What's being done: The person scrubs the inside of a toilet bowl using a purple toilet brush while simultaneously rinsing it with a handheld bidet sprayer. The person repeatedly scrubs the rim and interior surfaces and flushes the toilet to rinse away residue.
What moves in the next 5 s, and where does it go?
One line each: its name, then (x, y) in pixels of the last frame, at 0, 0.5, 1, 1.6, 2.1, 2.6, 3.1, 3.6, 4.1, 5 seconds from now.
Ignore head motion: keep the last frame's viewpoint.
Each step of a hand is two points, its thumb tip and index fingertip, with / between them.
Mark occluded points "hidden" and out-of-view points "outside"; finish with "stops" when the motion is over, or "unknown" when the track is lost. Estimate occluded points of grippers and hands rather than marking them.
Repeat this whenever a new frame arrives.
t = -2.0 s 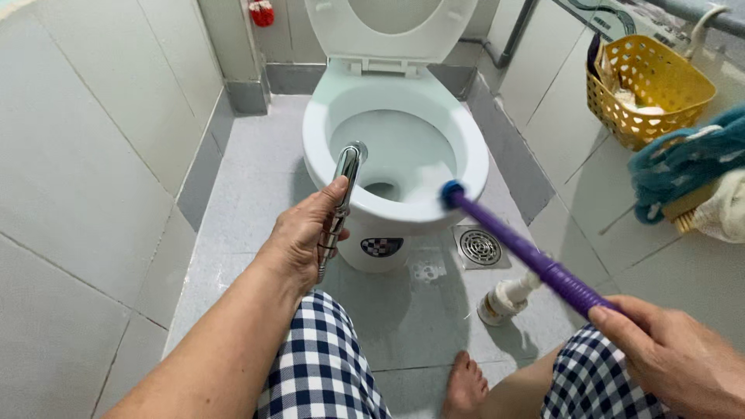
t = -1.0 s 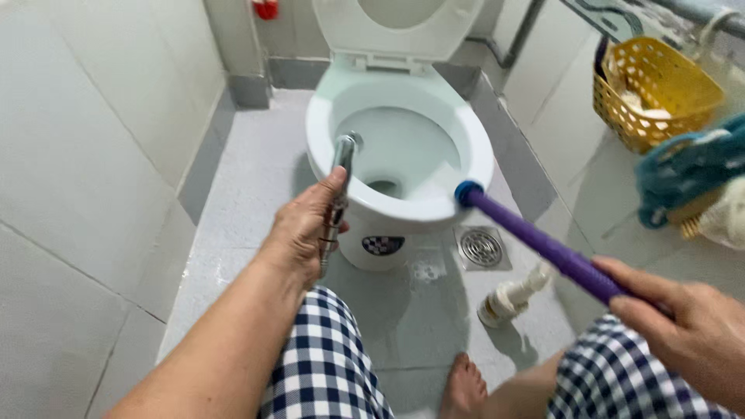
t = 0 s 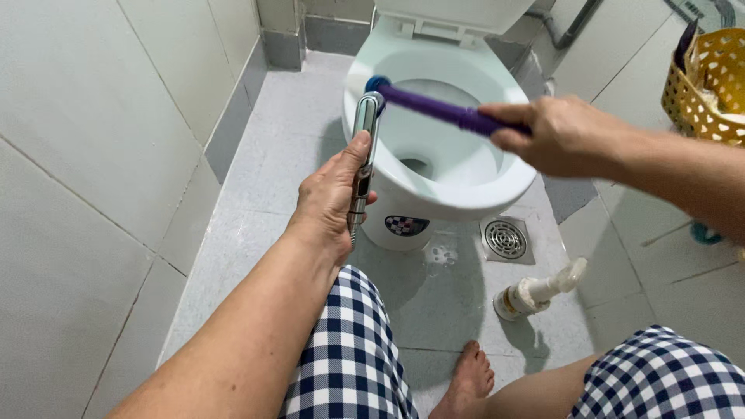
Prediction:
purple toilet brush: (433, 108) (428, 65) (421, 47) (459, 147) (639, 192) (586, 125) (533, 72) (580, 127) (553, 268) (549, 273)
chrome handheld bidet sprayer: (363, 151) (353, 147) (347, 146) (360, 156) (418, 179) (417, 177) (411, 163) (413, 163) (382, 170) (377, 171)
left hand: (366, 137)/(375, 155) (352, 137)/(364, 155) (348, 137)/(363, 153) (366, 139)/(369, 157) (428, 178)/(421, 189) (426, 177)/(418, 181) (417, 163)/(414, 173) (419, 162)/(415, 174) (388, 152)/(392, 175) (386, 157)/(385, 173)
right hand: (500, 143)/(494, 121) (479, 86)/(474, 64) (469, 62)/(479, 60) (551, 183)/(531, 155) outside/(728, 215) (657, 156)/(650, 136) (581, 89)/(581, 72) (649, 163)/(646, 136) (635, 344)/(625, 311) (648, 354)/(636, 315)

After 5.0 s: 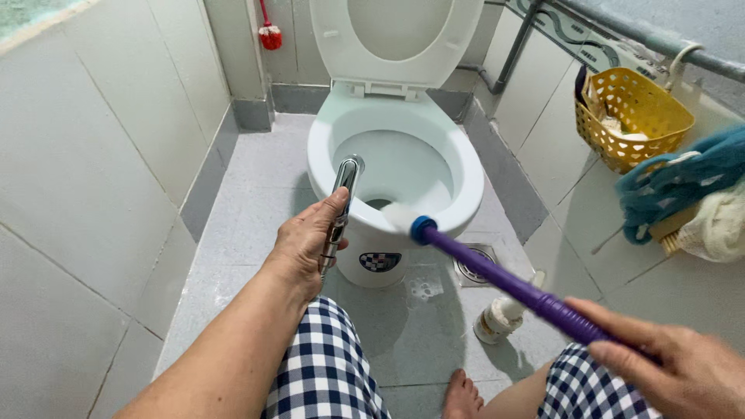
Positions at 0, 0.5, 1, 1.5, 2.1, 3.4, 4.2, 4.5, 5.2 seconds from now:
purple toilet brush: (508, 283) (546, 263) (482, 286) (495, 273) (493, 263) (373, 151) (373, 115) (411, 112) (455, 112)
chrome handheld bidet sprayer: (341, 205) (338, 204) (337, 202) (341, 210) (335, 203) (319, 188) (312, 185) (309, 193) (317, 188)
left hand: (346, 192)/(350, 207) (341, 192)/(347, 207) (342, 191)/(350, 206) (339, 189)/(347, 205) (335, 188)/(342, 205) (315, 174)/(335, 196) (307, 175)/(329, 195) (306, 174)/(326, 200) (311, 176)/(329, 194)
right hand: (597, 343)/(586, 311) (608, 329)/(598, 300) (584, 343)/(571, 317) (535, 314)/(527, 289) (551, 323)/(542, 296) (421, 171)/(418, 160) (414, 128)/(409, 112) (461, 119)/(457, 105) (496, 123)/(495, 110)

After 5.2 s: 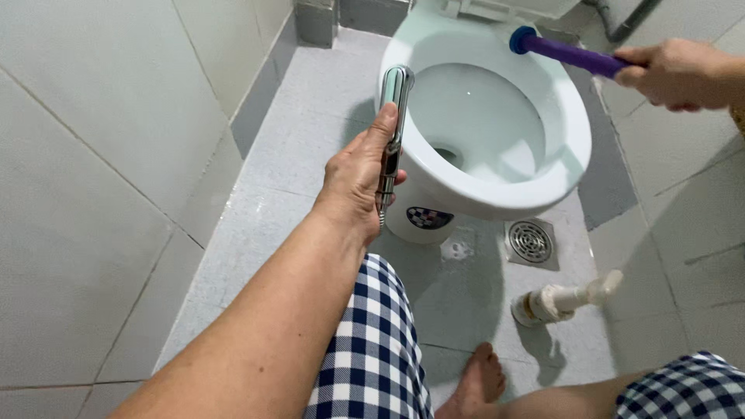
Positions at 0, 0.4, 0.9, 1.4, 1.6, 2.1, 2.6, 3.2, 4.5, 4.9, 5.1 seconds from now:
purple toilet brush: (568, 55) (623, 62) (618, 109) (680, 258) (692, 262) (661, 291) (622, 299) (553, 260) (509, 224) (505, 212) (490, 196)
chrome handheld bidet sprayer: (392, 126) (413, 127) (450, 137) (487, 177) (489, 183) (495, 204) (493, 206) (415, 166) (399, 156) (396, 149) (401, 149)
left hand: (393, 110)/(401, 136) (423, 115)/(421, 135) (460, 138)/(455, 154) (508, 177)/(489, 183) (507, 189)/(490, 194) (510, 212)/(490, 208) (502, 213)/(486, 213) (434, 148)/(423, 167) (409, 138)/(406, 154) (404, 136)/(401, 152) (412, 134)/(408, 149)
right hand: (623, 79)/(624, 61) (659, 94)/(663, 79) (680, 153)/(684, 131) outside outside outside (711, 408)/(704, 351) (640, 368)/(628, 324) (571, 308)/(562, 267) (566, 297)/(558, 259) (547, 272)/(543, 234)

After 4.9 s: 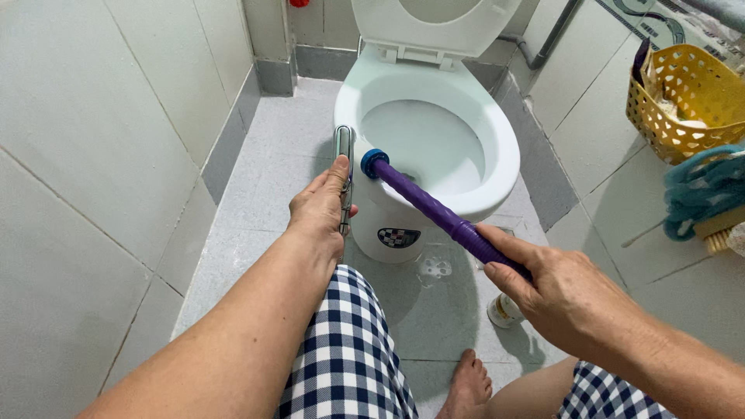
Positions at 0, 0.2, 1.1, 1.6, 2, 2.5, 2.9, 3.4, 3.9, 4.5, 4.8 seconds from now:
purple toilet brush: (433, 209) (420, 199) (425, 88) (394, 98) (427, 83) (498, 97) (517, 99) (498, 96) (567, 162) (545, 276) (539, 265)
chrome handheld bidet sprayer: (343, 173) (347, 172) (333, 156) (339, 160) (328, 155) (339, 153) (366, 148) (430, 95) (476, 167) (455, 206) (413, 191)
left hand: (346, 161)/(350, 175) (351, 158)/(355, 172) (333, 146)/(344, 161) (336, 151)/(348, 163) (335, 152)/(345, 163) (342, 151)/(352, 162) (366, 153)/(373, 161) (437, 94)/(431, 105) (481, 173)/(474, 177) (464, 216)/(456, 211) (420, 202)/(412, 198)
right hand: (486, 269)/(484, 242) (470, 251)/(469, 224) (451, 109)/(452, 95) (438, 112)/(436, 95) (471, 101)/(468, 85) (543, 119)/(545, 109) (565, 128)/(567, 118) (533, 111)/(536, 96) (623, 199)/(627, 178) (615, 337)/(605, 313) (615, 331)/(607, 310)

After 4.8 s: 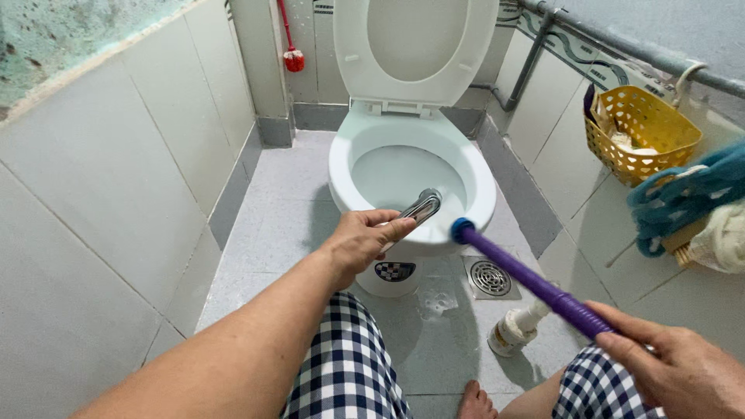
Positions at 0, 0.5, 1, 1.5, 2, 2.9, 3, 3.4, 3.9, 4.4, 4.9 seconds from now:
purple toilet brush: (531, 282) (545, 262) (538, 265) (536, 263) (534, 264) (407, 210) (398, 193) (446, 218) (535, 261) (579, 258) (532, 291)
chrome handheld bidet sprayer: (409, 218) (455, 194) (403, 133) (366, 123) (383, 119) (337, 196) (334, 195) (346, 200) (386, 211) (388, 220) (395, 222)
left hand: (414, 226)/(408, 224) (462, 203)/(452, 204) (411, 139)/(403, 145) (376, 121)/(371, 130) (391, 116)/(386, 126) (341, 191)/(343, 199) (339, 192)/(341, 201) (350, 202)/(351, 208) (389, 215)/(379, 215) (397, 225)/(385, 223) (400, 228)/(390, 226)
right hand: (605, 338)/(597, 320) (609, 312)/(608, 302) (600, 315)/(599, 302) (591, 314)/(589, 301) (590, 315)/(589, 303) (454, 240)/(455, 232) (435, 218)/(439, 211) (520, 236)/(513, 227) (606, 302)/(590, 280) (643, 309)/(632, 282) (637, 327)/(621, 305)

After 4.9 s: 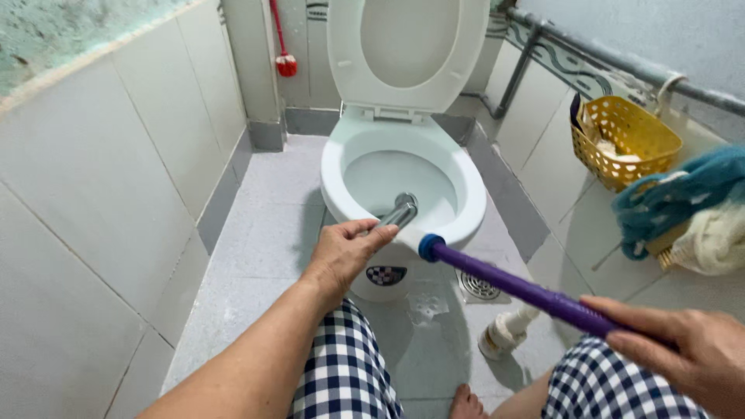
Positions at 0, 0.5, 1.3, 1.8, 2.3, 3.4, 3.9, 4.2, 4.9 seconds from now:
purple toilet brush: (524, 291) (571, 266) (509, 287) (505, 286) (561, 270) (546, 254) (503, 270) (492, 274) (489, 269)
chrome handheld bidet sprayer: (389, 225) (388, 223) (359, 207) (354, 205) (385, 223) (379, 222) (377, 214) (378, 212) (371, 214)
left hand: (394, 230)/(384, 229) (391, 228)/(379, 228) (361, 209)/(355, 214) (358, 207)/(356, 213) (388, 228)/(378, 227) (382, 225)/(376, 229) stops
right hand: (625, 325)/(610, 304) (626, 323)/(614, 300) (554, 328)/(547, 303) (577, 335)/(569, 306) (628, 323)/(616, 295) (599, 299)/(592, 280) (598, 308)/(586, 290) (572, 303)/(565, 286) (577, 304)/(577, 302)

